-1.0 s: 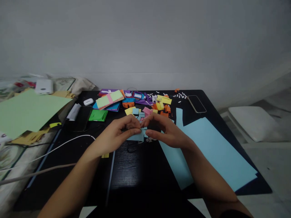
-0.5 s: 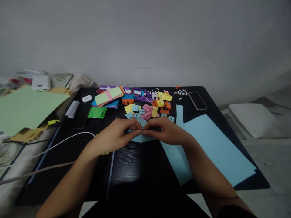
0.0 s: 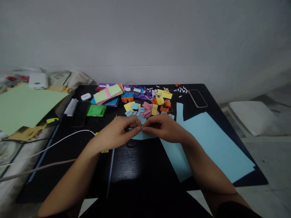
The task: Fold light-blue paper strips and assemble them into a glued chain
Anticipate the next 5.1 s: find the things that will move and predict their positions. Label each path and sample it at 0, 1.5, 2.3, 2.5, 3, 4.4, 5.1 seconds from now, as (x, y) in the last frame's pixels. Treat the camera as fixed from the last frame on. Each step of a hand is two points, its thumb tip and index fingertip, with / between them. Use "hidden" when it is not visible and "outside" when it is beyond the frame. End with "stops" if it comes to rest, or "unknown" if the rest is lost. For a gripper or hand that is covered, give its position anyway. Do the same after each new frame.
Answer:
light-blue paper strip: (142, 134) (143, 118) (141, 126) (140, 128) (138, 129) (140, 126) (141, 128)
left hand: (142, 128)/(140, 132) (141, 116)/(140, 115) (139, 115)/(140, 111) (141, 116)/(141, 117) (139, 115)/(139, 118) (137, 112)/(135, 115) (141, 114)/(139, 116)
right hand: (142, 130)/(142, 133) (141, 117)/(144, 114) (142, 116)/(144, 115) (141, 117)/(143, 117) (144, 117)/(145, 118) (144, 121)/(142, 114) (143, 121)/(141, 117)

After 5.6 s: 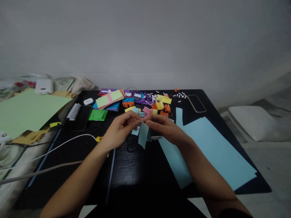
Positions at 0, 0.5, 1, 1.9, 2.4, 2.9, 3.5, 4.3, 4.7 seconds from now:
light-blue paper strip: (144, 134) (144, 134) (144, 138) (144, 136) (144, 133) (143, 135) (143, 141) (133, 139) (131, 129)
short light-blue paper strip: hidden hidden hidden hidden hidden hidden hidden (158, 141) (160, 123)
left hand: (142, 121)/(141, 122) (145, 128)/(145, 128) (143, 134)/(142, 138) (144, 129)/(142, 134) (143, 126)/(142, 130) (145, 134)/(145, 129) (145, 141)/(140, 145) (142, 136)/(137, 140) (136, 126)/(133, 130)
right hand: (145, 122)/(146, 127) (144, 135)/(146, 125) (144, 137)/(145, 139) (145, 131)/(149, 137) (145, 126)/(146, 132) (145, 130)/(147, 135) (144, 142)/(147, 143) (146, 140)/(149, 140) (155, 118)/(154, 119)

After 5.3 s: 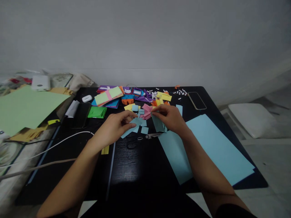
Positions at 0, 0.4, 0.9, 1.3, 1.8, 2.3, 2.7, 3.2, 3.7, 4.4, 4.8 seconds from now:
light-blue paper strip: (130, 128) (131, 127) (133, 126) (136, 125) (138, 120) (142, 119) (143, 124) (142, 120) (141, 121) stops
short light-blue paper strip: (158, 123) (156, 124) (152, 136) stops
left hand: (136, 125)/(137, 119) (136, 123)/(137, 118) (138, 123)/(136, 117) (141, 123)/(139, 117) (138, 118)/(135, 118) (144, 121)/(140, 116) (140, 119)/(141, 117) (135, 117)/(141, 119) (139, 116)/(138, 117) (137, 116)/(136, 117) (136, 120)/(136, 118)
right hand: (152, 113)/(151, 113) (150, 114)/(150, 112) (145, 117)/(145, 112) (141, 119)/(143, 118) (145, 126)/(144, 124) (140, 119)/(142, 119) (143, 118)/(143, 116) (143, 119)/(145, 112) (141, 122)/(144, 114) (144, 119)/(146, 117) (145, 121)/(147, 120)

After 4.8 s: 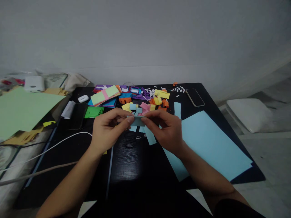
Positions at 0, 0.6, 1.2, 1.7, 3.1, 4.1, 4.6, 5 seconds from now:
light-blue paper strip: (137, 121) (139, 121) (141, 121) (141, 117) (140, 116) (142, 123) (144, 119) (143, 119)
left hand: (132, 119)/(132, 117) (133, 118)/(132, 118) (135, 118)/(134, 121) (138, 116)/(137, 119) (137, 114)/(134, 121) (139, 120)/(137, 122) (133, 117)/(133, 116) (138, 119)/(139, 110)
right hand: (142, 120)/(143, 119) (143, 119)/(144, 118) (146, 117)/(144, 118) (146, 113)/(145, 115) (143, 118)/(145, 114) (137, 124)/(138, 123) (143, 113)/(143, 114) (145, 111)/(141, 110)

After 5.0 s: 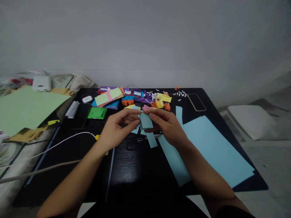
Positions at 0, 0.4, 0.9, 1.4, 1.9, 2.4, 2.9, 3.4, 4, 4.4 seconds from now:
light-blue paper strip: (146, 121) (144, 119) (143, 122) (143, 122) (143, 122) (142, 126) (142, 126) (142, 127) (141, 123) (140, 120)
left hand: (141, 122)/(142, 113) (141, 121)/(140, 118) (140, 120)/(139, 120) (139, 120)/(139, 120) (139, 120)/(139, 120) (140, 120)/(138, 122) (141, 120)/(141, 121) (142, 120)/(141, 122) (140, 118)/(139, 120) (142, 122)/(142, 117)
right hand: (148, 114)/(144, 112) (143, 117)/(142, 118) (140, 120)/(143, 121) (141, 120)/(143, 122) (141, 122)/(144, 119) (149, 123)/(141, 119) (142, 121)/(142, 122) (143, 121)/(142, 120) (136, 130)/(145, 123) (139, 127)/(143, 123)

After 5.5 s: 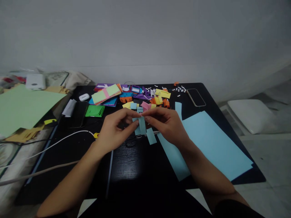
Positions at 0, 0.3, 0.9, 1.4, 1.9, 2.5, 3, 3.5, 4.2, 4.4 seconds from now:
light-blue paper strip: (141, 124) (137, 122) (139, 118) (138, 120) (138, 123) (140, 127) (140, 126) (143, 126) (140, 128) (139, 128)
left hand: (138, 121)/(140, 117) (135, 118)/(136, 116) (139, 119)/(136, 116) (136, 117)/(136, 122) (135, 120)/(135, 127) (138, 123)/(136, 130) (138, 122)/(139, 119) (139, 123)/(144, 121) (139, 120)/(141, 120) (140, 120)/(140, 119)
right hand: (142, 118)/(142, 116) (138, 128)/(142, 113) (144, 119)/(140, 118) (145, 121)/(139, 122) (144, 124)/(139, 125) (143, 127)/(139, 127) (140, 124)/(140, 123) (144, 120)/(143, 113) (142, 122)/(140, 116) (142, 122)/(139, 117)

